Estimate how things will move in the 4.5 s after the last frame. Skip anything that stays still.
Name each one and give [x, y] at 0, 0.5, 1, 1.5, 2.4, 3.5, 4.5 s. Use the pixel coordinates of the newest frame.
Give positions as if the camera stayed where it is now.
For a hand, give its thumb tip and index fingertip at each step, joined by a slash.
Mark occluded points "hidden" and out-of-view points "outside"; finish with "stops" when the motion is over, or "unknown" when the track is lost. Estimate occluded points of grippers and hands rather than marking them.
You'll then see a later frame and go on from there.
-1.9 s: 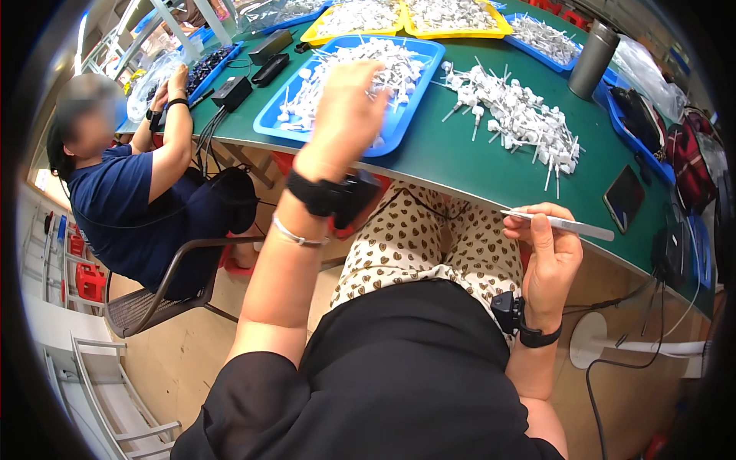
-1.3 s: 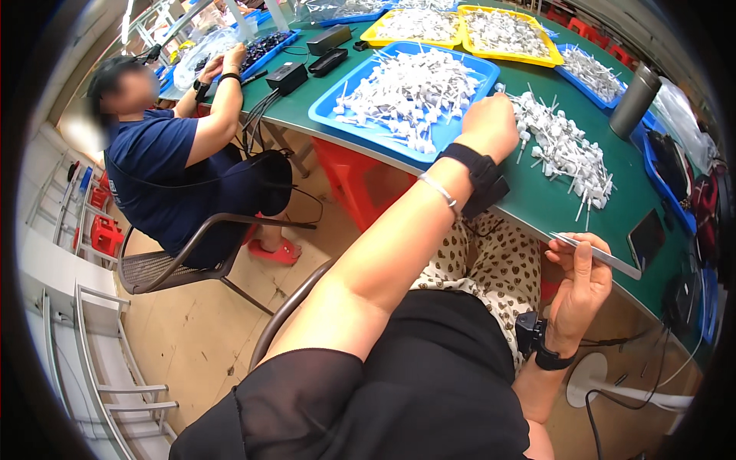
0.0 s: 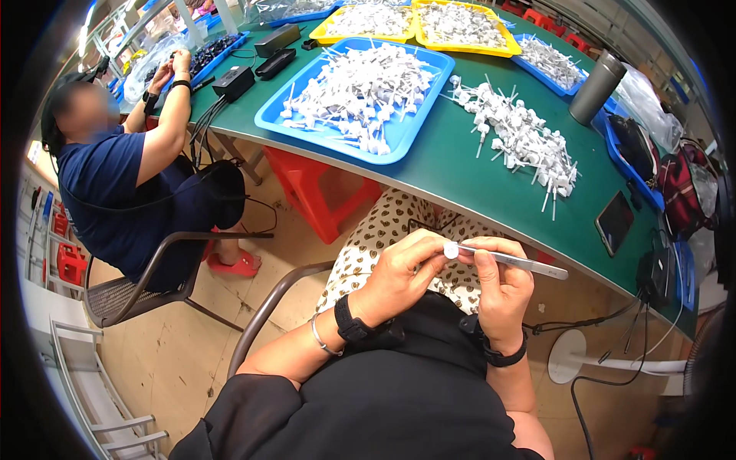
metal tweezers: [514, 261] [514, 254] [513, 249] [514, 251] [513, 261] [509, 262] [503, 272]
right hand: [478, 252]/[476, 244] [484, 247]/[478, 241] [484, 246]/[478, 241] [486, 246]/[480, 241] [477, 252]/[475, 245] [471, 252]/[471, 245] [460, 258]/[464, 255]

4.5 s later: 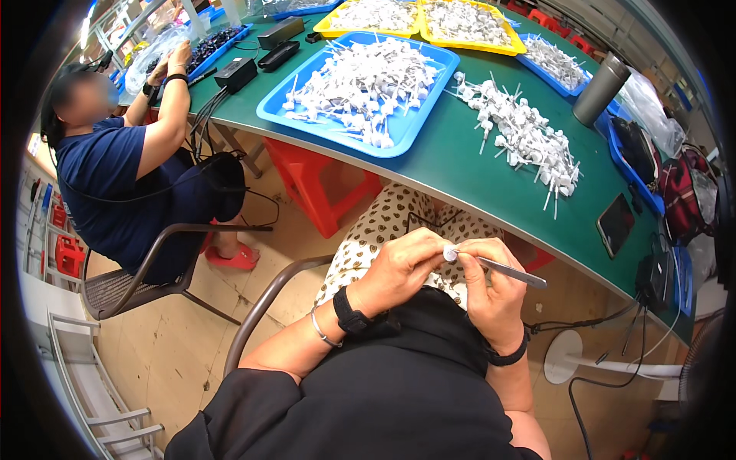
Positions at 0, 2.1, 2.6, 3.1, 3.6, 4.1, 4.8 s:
metal tweezers: [504, 269] [529, 259] [549, 249] [570, 250] [562, 247] [525, 257] [521, 258]
white plastic part with stem: hidden hidden hidden hidden [481, 174] [459, 243] [459, 246]
left hand: [444, 257]/[452, 245] [439, 250]/[450, 241] [364, 82]/[357, 62] [486, 141]/[485, 138] [482, 189]/[478, 186] [455, 255]/[461, 245] [452, 257]/[458, 245]
right hand: [462, 254]/[466, 251] [496, 247]/[494, 238] [529, 241]/[524, 230] [554, 238]/[547, 229] [545, 238]/[537, 227] [494, 248]/[493, 235] [487, 248]/[484, 240]

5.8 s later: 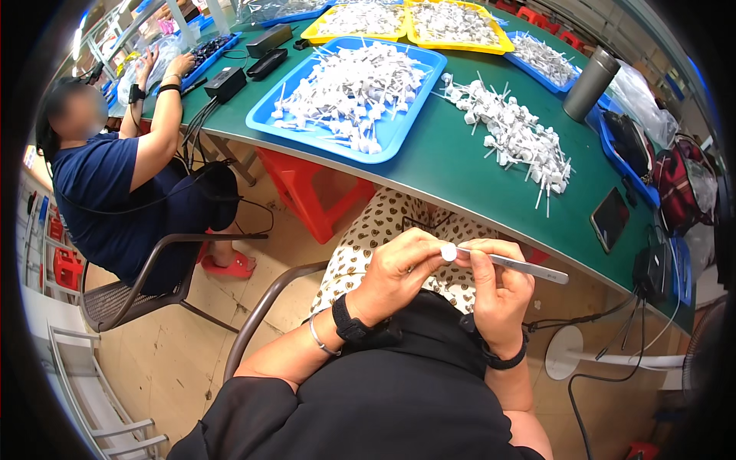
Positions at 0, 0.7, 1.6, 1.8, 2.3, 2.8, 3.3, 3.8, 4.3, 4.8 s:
metal tweezers: [513, 264] [468, 230] [446, 250] [471, 241] [521, 235] [523, 247] [533, 248] [543, 239] [502, 263] [504, 255]
white plastic part with stem: [449, 252] [445, 232] [433, 247] [451, 237] [438, 247] [439, 239] [438, 242] [445, 248] stops
left hand: [443, 259]/[450, 246] [435, 242]/[449, 229] [428, 239]/[439, 247] [444, 251]/[454, 242] [445, 255]/[447, 244] [439, 248]/[444, 236] [438, 251]/[443, 241] [441, 255]/[449, 245] [436, 255]/[440, 243] [434, 256]/[441, 244]
right hand: [474, 253]/[473, 245] [453, 248]/[441, 252] [438, 257]/[436, 255] [453, 251]/[445, 246] [504, 240]/[478, 235] [504, 241]/[497, 229] [508, 235]/[510, 217] [517, 230]/[518, 221] [466, 257]/[468, 245] [473, 249]/[471, 240]

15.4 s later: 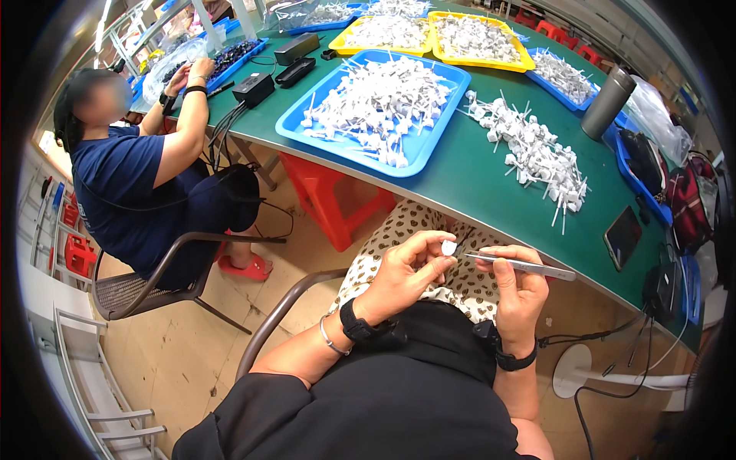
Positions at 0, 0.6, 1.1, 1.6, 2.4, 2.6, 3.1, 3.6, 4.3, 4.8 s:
metal tweezers: [519, 264] [538, 262] [566, 262] [565, 261] [515, 273] [511, 275] [509, 278] [511, 275] [510, 271] [507, 280]
white plastic part with stem: hidden hidden hidden [528, 183] [451, 257] [451, 258] [454, 262] stops
left hand: [449, 263]/[453, 238] [345, 85]/[336, 51] [503, 163]/[508, 163] [521, 180]/[505, 187] [452, 263]/[451, 258] [454, 264]/[448, 259] [456, 266]/[450, 261] stops
right hand: [497, 260]/[497, 250] [517, 256]/[516, 245] [552, 254]/[547, 242] [555, 256]/[549, 243] [492, 267]/[491, 256] [485, 267]/[484, 257] [475, 267]/[476, 260] [483, 267]/[482, 259] [479, 265]/[478, 258] [473, 271]/[476, 261]

